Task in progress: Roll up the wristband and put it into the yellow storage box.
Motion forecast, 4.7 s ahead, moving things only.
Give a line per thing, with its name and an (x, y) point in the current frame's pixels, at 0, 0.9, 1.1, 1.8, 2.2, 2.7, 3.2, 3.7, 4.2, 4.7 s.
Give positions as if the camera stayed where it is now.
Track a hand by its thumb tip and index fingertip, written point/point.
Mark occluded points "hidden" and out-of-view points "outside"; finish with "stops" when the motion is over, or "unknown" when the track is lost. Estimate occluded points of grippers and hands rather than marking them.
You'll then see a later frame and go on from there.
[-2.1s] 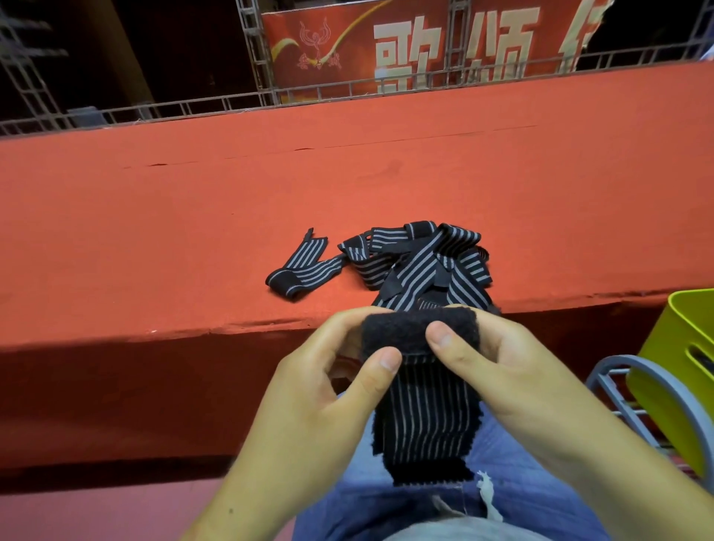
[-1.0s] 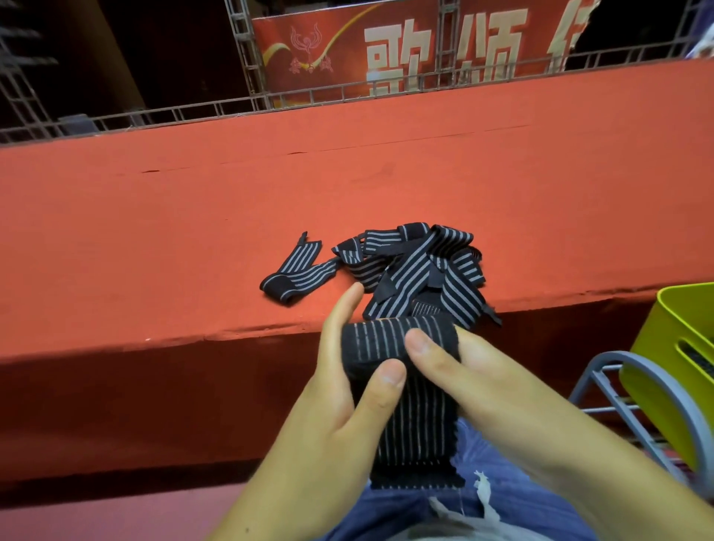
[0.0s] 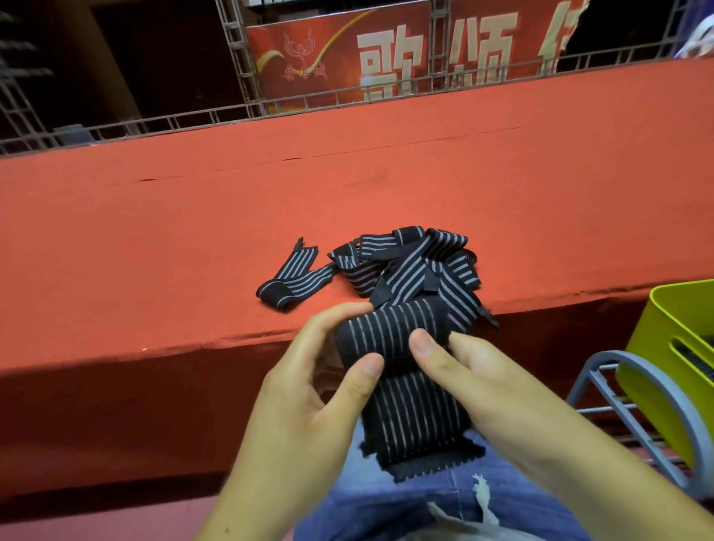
black wristband with thin white stripes: (402, 363) (403, 370) (405, 369) (413, 365) (430, 349) (434, 344) (416, 364) (414, 358) (406, 355) (460, 321)
left hand: (377, 364)/(376, 311) (401, 379)/(368, 291) (397, 369)/(367, 289) (389, 372)/(398, 317) (421, 411)/(414, 347) (413, 401)/(411, 387) (390, 375)/(392, 326) (398, 386)/(390, 324) (395, 383)/(395, 334) (430, 362)/(434, 309)
right hand: (409, 338)/(378, 358) (397, 343)/(372, 336) (403, 340)/(375, 335) (408, 326)/(389, 346) (428, 304)/(404, 323) (440, 316)/(411, 322) (414, 349)/(395, 328) (418, 336)/(400, 333) (410, 371)/(399, 332) (446, 360)/(439, 314)

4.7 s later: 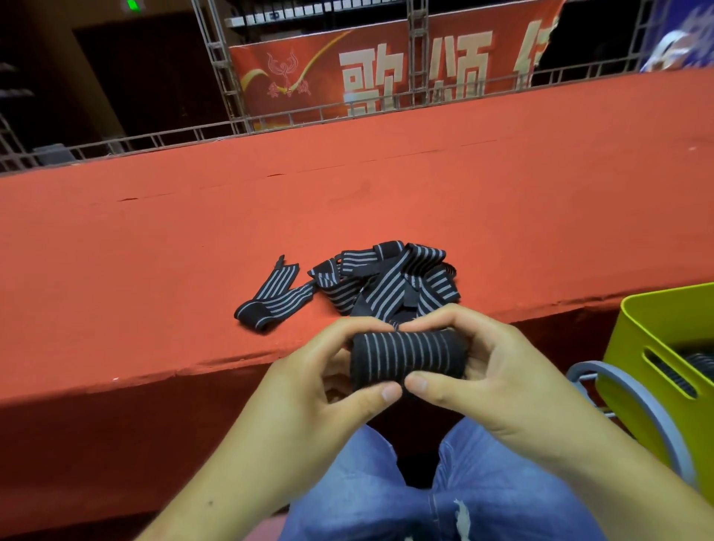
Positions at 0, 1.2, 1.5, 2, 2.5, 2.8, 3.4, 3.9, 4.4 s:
black wristband with thin white stripes: (408, 356) outside outside outside outside outside outside hidden hidden
left hand: (397, 390)/(398, 335) outside (650, 306)/(665, 297) (658, 314)/(672, 305) (660, 318)/(674, 311) (660, 317)/(675, 310) (601, 275)/(615, 268) (416, 281)/(422, 268) (350, 287)/(348, 267)
right hand: (410, 388)/(403, 340) outside outside outside outside outside (655, 254)/(672, 267) (465, 272)/(470, 277) (396, 256)/(398, 242)

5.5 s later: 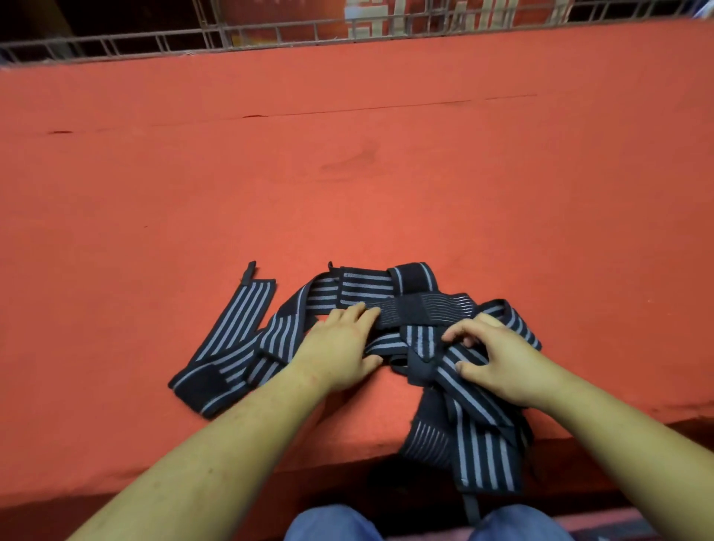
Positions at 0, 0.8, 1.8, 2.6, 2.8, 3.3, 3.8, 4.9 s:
black wristband with thin white stripes: (418, 311) (365, 348) (360, 347) (359, 345) (367, 349) (450, 352) (491, 398) (463, 417)
black wrist wrap with wide grey stripes: (482, 390) (498, 392) (499, 375) (499, 320) stops
black wrist wrap with wide grey stripes: (404, 348) (404, 348) (404, 348) (404, 348) (404, 348) (417, 413) (397, 418) (397, 418)
left hand: (376, 354)/(376, 305) (278, 378)/(305, 358) (293, 294)/(296, 306) (319, 297)/(340, 297) (314, 306)/(331, 308) (344, 319)/(347, 314) (415, 442)/(416, 377) (353, 511)/(367, 523)
right hand: (457, 369)/(446, 348) (437, 359)/(450, 322) (443, 413)/(439, 360) (394, 376)/(400, 382) (436, 379)/(450, 389) (465, 339)/(452, 339) (476, 362)/(463, 348) (521, 340)/(548, 383)

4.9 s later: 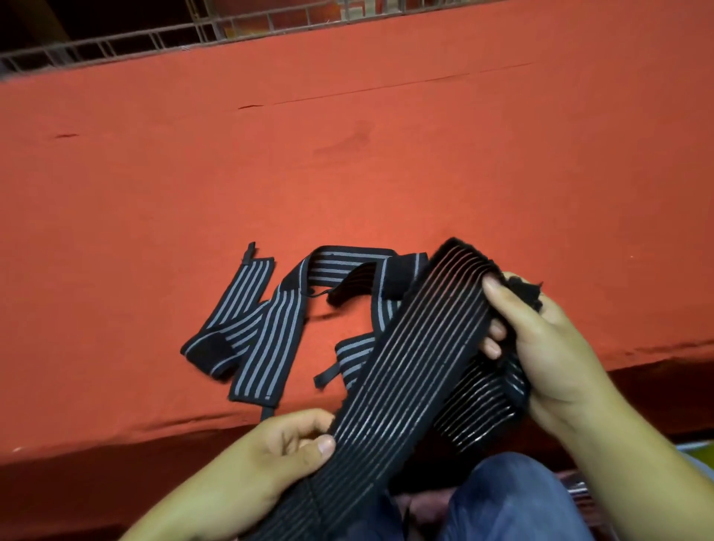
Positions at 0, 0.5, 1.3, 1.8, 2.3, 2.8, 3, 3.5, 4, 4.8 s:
black wristband with thin white stripes: (430, 351) (422, 381) (452, 454) outside outside outside outside outside outside outside
left hand: (337, 433)/(351, 445) (323, 473)/(337, 475) (305, 526)/(335, 482) outside outside outside outside outside outside outside
right hand: (479, 281)/(500, 315) (503, 289)/(511, 328) (485, 369)/(458, 383) outside outside outside outside outside outside outside

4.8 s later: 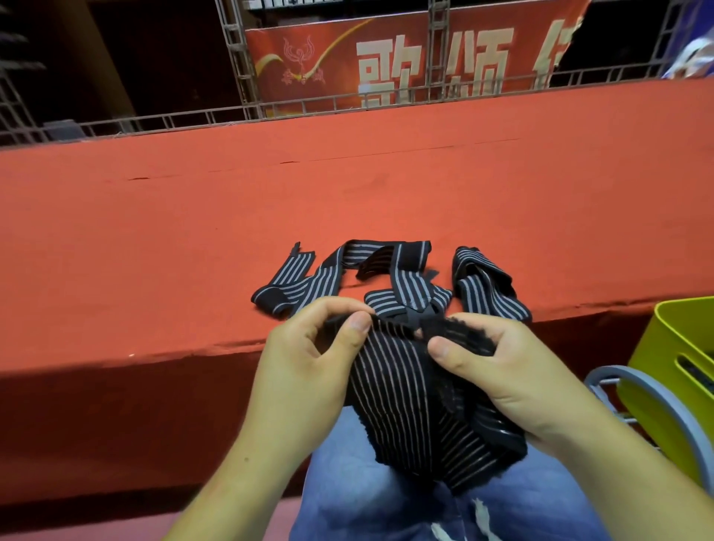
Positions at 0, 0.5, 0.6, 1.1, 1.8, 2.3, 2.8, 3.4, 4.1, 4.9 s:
black wristband with thin white stripes: (418, 402) (388, 384) (394, 382) (407, 365) (413, 367) (406, 370) (406, 374) (402, 372) (413, 367) (415, 360)
left hand: (364, 317)/(377, 321) (331, 296)/(340, 289) (336, 300)/(347, 290) (357, 310)/(376, 295) (361, 312)/(388, 297) (373, 327)/(391, 300) (382, 324)/(399, 315) (375, 318)/(389, 304) (391, 339)/(401, 301) (391, 330)/(400, 312)
right hand: (432, 344)/(416, 337) (472, 304)/(475, 326) (458, 309)/(450, 329) (419, 307)/(405, 308) (423, 310)/(420, 316) (421, 313)/(411, 296) (421, 317)/(406, 314) (411, 333)/(391, 339) (425, 309)/(398, 315) (427, 318)/(398, 326)

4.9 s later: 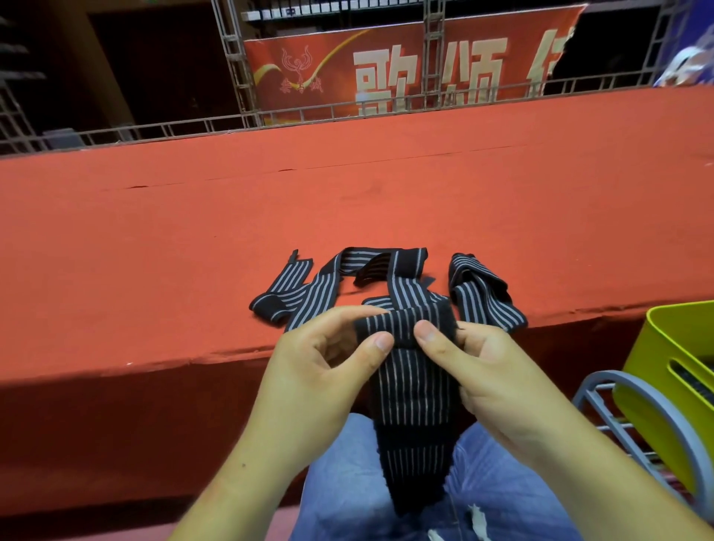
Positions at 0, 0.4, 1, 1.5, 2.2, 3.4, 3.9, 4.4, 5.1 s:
left hand: (386, 339)/(394, 321) (380, 339)/(396, 310) (363, 343)/(395, 315) (385, 351)/(396, 342) (378, 348)/(392, 324) (390, 349)/(400, 333) (375, 360)/(401, 332) (393, 349)/(375, 284) (393, 349)/(390, 298)
right hand: (421, 327)/(393, 335) (424, 333)/(394, 346) (426, 324)/(400, 325) (422, 329)/(398, 333) (422, 316)/(388, 338) (414, 331)/(386, 334) (423, 316)/(380, 341) (406, 347)/(381, 330) (416, 328)/(396, 329)

